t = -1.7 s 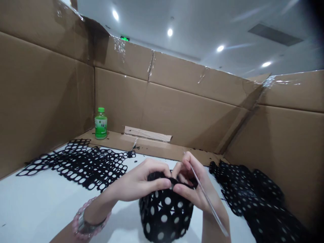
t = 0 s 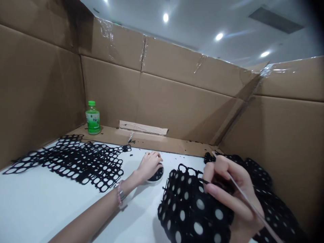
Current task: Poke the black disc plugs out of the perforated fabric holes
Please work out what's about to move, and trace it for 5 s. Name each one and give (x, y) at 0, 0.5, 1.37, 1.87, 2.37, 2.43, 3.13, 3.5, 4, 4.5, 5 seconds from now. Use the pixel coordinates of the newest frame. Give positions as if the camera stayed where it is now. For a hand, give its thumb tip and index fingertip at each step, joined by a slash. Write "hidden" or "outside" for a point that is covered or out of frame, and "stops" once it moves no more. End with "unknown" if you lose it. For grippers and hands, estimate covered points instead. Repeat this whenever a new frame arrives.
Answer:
black perforated fabric sheet with discs: (192, 206) (184, 203) (170, 202) (183, 197) (205, 205) (201, 203) (184, 206) (169, 210) (182, 224) (184, 208) (186, 197)
slim pink metal craft knife: (246, 198) (225, 185) (209, 193) (218, 192) (250, 191) (246, 191) (227, 190) (216, 197) (216, 197) (218, 192) (220, 189)
left hand: (164, 162)/(164, 164) (177, 174)/(178, 179) (175, 175)/(164, 164) (166, 150)/(162, 160) (164, 161)/(165, 165) (163, 162)/(164, 166) (180, 174)/(179, 176) (176, 178)/(173, 179) (179, 179)/(180, 183) (164, 163)/(164, 168) (171, 155)/(180, 153)
right hand: (207, 183)/(229, 185) (190, 166)/(204, 167) (172, 174)/(190, 174) (195, 174)/(208, 179) (213, 178)/(236, 185) (211, 177)/(231, 183) (195, 176)/(208, 173) (181, 183)/(196, 179) (184, 182)/(201, 188) unknown

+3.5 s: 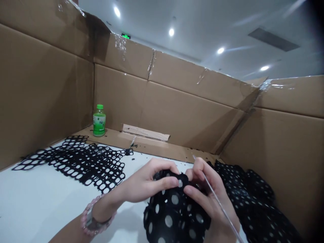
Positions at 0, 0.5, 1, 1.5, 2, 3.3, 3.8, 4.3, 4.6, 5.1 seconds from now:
black perforated fabric sheet with discs: (175, 211) (187, 224) (188, 211) (190, 200) (175, 195) (215, 200) (200, 196) (188, 197) (181, 192) (188, 206)
slim pink metal craft knife: (218, 200) (218, 200) (220, 197) (222, 194) (212, 191) (251, 198) (232, 193) (219, 191) (214, 189) (222, 200)
left hand: (181, 181)/(178, 183) (184, 183)/(184, 187) (166, 168)/(166, 174) (175, 161)/(183, 159) (178, 171)/(179, 165) (165, 165)/(165, 170) (174, 153)/(181, 156) (180, 165)/(179, 170) (179, 163)/(177, 170) (184, 179)/(188, 181)
right hand: (186, 185)/(199, 183) (189, 185)/(204, 192) unknown

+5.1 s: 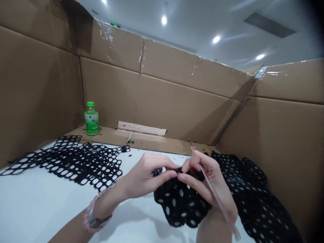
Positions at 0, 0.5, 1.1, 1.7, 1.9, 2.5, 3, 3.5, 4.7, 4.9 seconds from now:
black perforated fabric sheet with discs: (181, 200) (211, 197) (195, 190) (149, 195) (144, 193) outside (155, 216) (149, 209) (155, 208) (153, 211)
slim pink metal craft knife: (215, 192) (253, 187) (231, 183) (204, 195) (213, 192) outside (179, 213) (185, 212) outside outside
left hand: (178, 173)/(181, 175) (154, 150)/(154, 154) (162, 153)/(167, 155) (144, 164)/(136, 170) (139, 177)/(137, 178) (153, 193)/(153, 192) (162, 176)/(158, 179) (163, 174)/(154, 182) (159, 185)/(156, 195) (160, 185)/(157, 194)
right hand: (175, 174)/(198, 174) (219, 172)/(247, 186) (196, 163)/(216, 170) (177, 166)/(180, 176) (200, 167)/(175, 170) (236, 215)/(228, 214) (175, 207)/(171, 209) (178, 195)/(172, 201) (171, 200)/(168, 206) (170, 197)/(168, 204)

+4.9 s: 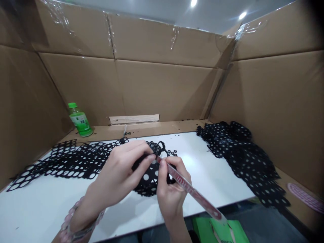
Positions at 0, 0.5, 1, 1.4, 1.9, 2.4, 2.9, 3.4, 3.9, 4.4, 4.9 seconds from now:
black perforated fabric sheet with discs: (150, 173) (153, 171) (154, 172) (154, 175) (153, 167) (156, 170) (156, 165) (155, 156) (154, 170) stops
slim pink metal craft knife: (189, 188) (185, 171) (189, 173) (197, 190) (192, 171) (195, 172) (197, 190) (191, 170) (188, 166) (192, 169) (191, 168)
left hand: (151, 153)/(151, 161) (154, 143)/(151, 146) (155, 150)/(138, 160) (157, 157)/(147, 168) (152, 145)/(147, 146) (156, 155)/(144, 156) (154, 160)/(151, 166) (151, 141)/(147, 147) (156, 153)/(156, 141) (156, 151)/(156, 141) (155, 150)/(155, 142)
right hand: (163, 161)/(161, 166) (170, 162)/(167, 168) (175, 161)/(171, 168) (167, 164)/(164, 170) (175, 164)/(172, 170) (177, 163)/(173, 169) (167, 162)/(163, 167) (170, 160)/(166, 165) (171, 160)/(166, 165) stops

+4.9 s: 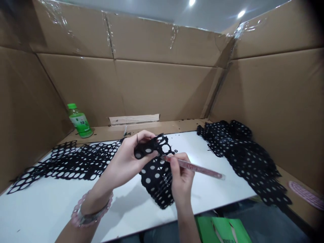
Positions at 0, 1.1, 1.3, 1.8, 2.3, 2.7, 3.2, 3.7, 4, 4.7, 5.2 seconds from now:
black perforated fabric sheet with discs: (157, 170) (158, 169) (156, 166) (162, 173) (158, 173) (156, 173) (159, 170) (170, 185) (170, 185) (172, 177) (171, 182)
slim pink metal craft knife: (193, 167) (200, 180) (191, 181) (203, 170) (202, 171) (204, 181) (196, 171) (210, 174) (212, 177) (208, 172) (205, 174)
left hand: (157, 150)/(157, 142) (158, 158)/(161, 146) (154, 161)/(160, 149) (162, 158)/(163, 141) (163, 163)/(164, 146) (158, 164)/(161, 150) (154, 152)/(150, 137) (163, 170)/(152, 168) (162, 166)/(153, 171) (158, 151)/(161, 153) (163, 163)/(158, 166)
right hand: (173, 158)/(168, 164) (169, 162)/(166, 169) (165, 160)/(161, 166) (179, 165)/(177, 172) (177, 165)/(174, 171) (169, 168)/(166, 175) (177, 164)/(173, 170) (183, 168)/(179, 176) (179, 167)/(176, 175) (184, 166)/(181, 175) (180, 166)/(178, 175)

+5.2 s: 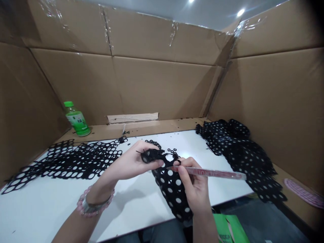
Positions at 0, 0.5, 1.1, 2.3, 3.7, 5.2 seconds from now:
black perforated fabric sheet with discs: (171, 181) (164, 169) (171, 172) (172, 177) (165, 164) (165, 155)
slim pink metal craft knife: (206, 173) (208, 186) (211, 173) (214, 174) (215, 178) (216, 175)
left hand: (163, 162)/(158, 165) (160, 165)/(158, 166) (157, 152)/(151, 152) (168, 167)/(162, 164) (162, 155)/(157, 151) (164, 156)/(161, 155)
right hand: (180, 165)/(178, 174) (172, 165)/(169, 172) (184, 163)/(182, 172) (181, 165)/(180, 172) (186, 161)/(183, 165) (188, 161)/(186, 164)

